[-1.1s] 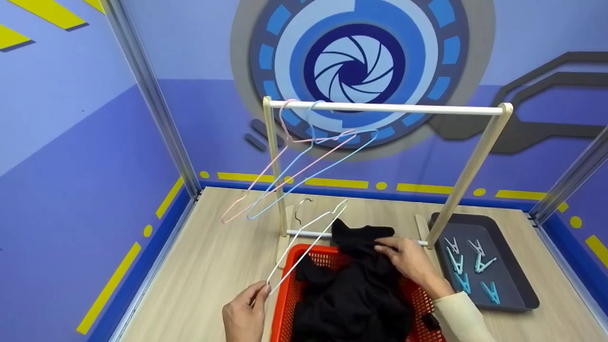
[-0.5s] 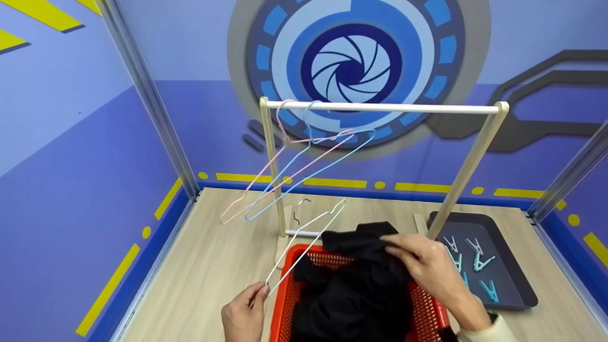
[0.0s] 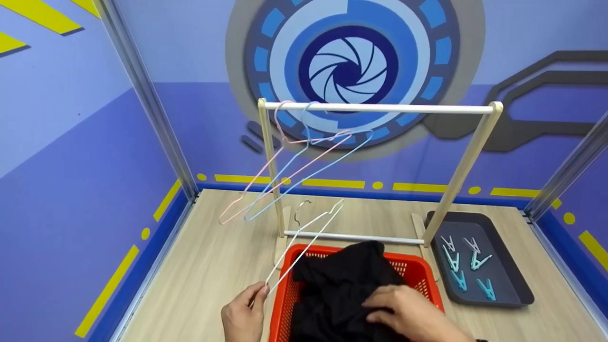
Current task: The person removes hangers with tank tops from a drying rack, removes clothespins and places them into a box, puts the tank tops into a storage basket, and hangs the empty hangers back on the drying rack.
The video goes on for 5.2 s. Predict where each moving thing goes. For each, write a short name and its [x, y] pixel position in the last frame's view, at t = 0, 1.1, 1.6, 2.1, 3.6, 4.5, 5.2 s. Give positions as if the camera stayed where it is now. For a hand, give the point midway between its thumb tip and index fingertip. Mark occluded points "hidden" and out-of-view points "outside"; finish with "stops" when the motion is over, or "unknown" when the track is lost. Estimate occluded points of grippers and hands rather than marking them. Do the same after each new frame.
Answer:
white wire hanger: [307, 237] [307, 239] [308, 239] [308, 235] [321, 198] [330, 160] [329, 159]
black tank top: [351, 288] [352, 292] [351, 298] stops
left hand: [271, 287] [272, 288] [273, 287] [272, 284] [278, 244] [286, 204] [291, 196]
right hand: [366, 314] [361, 282] [364, 296] [396, 272] [433, 288] stops

